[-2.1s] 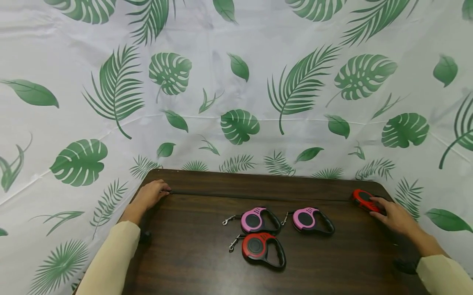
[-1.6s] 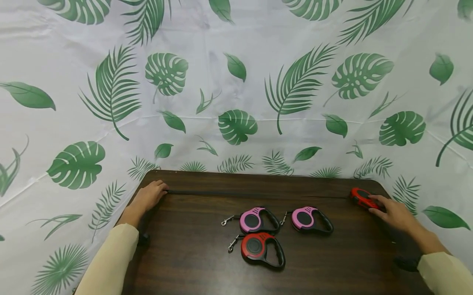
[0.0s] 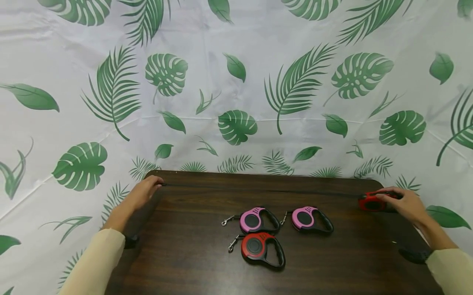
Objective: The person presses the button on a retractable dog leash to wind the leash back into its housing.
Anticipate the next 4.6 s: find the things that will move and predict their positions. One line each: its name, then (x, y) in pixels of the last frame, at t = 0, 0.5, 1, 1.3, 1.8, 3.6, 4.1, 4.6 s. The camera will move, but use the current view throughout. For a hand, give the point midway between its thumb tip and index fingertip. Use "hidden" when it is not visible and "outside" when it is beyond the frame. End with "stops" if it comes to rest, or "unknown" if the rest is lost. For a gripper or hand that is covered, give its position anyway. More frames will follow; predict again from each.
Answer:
red retractable dog leash: (376, 202) (382, 202) (386, 203) (387, 203) (387, 203) (386, 205) (385, 205) (378, 203)
right hand: (380, 195) (388, 195) (391, 195) (393, 194) (396, 192) (391, 194) (391, 193) unknown

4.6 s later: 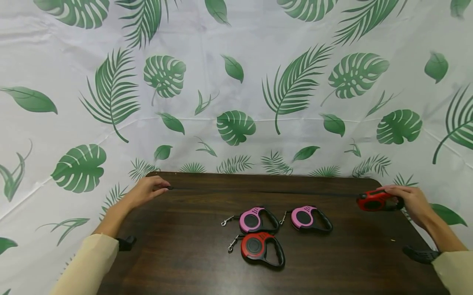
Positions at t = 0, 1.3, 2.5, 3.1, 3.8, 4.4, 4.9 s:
red retractable dog leash: (376, 201) (355, 196) (334, 192) (325, 190) (315, 190) (305, 190) (299, 190)
left hand: (171, 188) (181, 186) (194, 187) (201, 187) (207, 187) (214, 188) (219, 188)

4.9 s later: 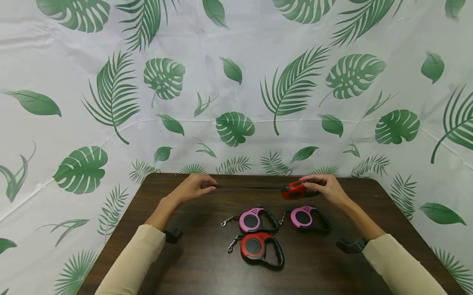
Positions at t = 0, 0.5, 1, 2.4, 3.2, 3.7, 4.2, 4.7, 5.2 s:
red retractable dog leash: (298, 190) (294, 190) (290, 191) (277, 195) (274, 197) (273, 197) (275, 199) (285, 209) (300, 225)
left hand: (218, 188) (224, 187) (229, 188) (248, 195) (254, 199) (256, 199) (262, 202) (275, 209) (291, 225)
right hand: (306, 182) (301, 183) (296, 184) (283, 188) (280, 190) (280, 190) (283, 191) (293, 199) (307, 214)

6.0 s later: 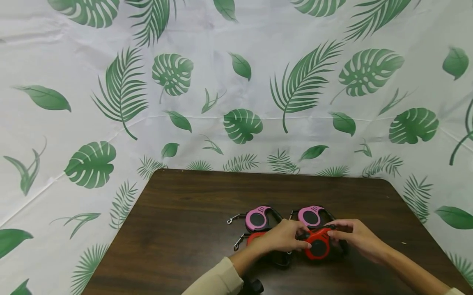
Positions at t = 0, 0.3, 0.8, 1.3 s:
red retractable dog leash: (321, 243) (325, 246) (326, 250) (327, 254)
right hand: (329, 230) (331, 232) (335, 239) (336, 243)

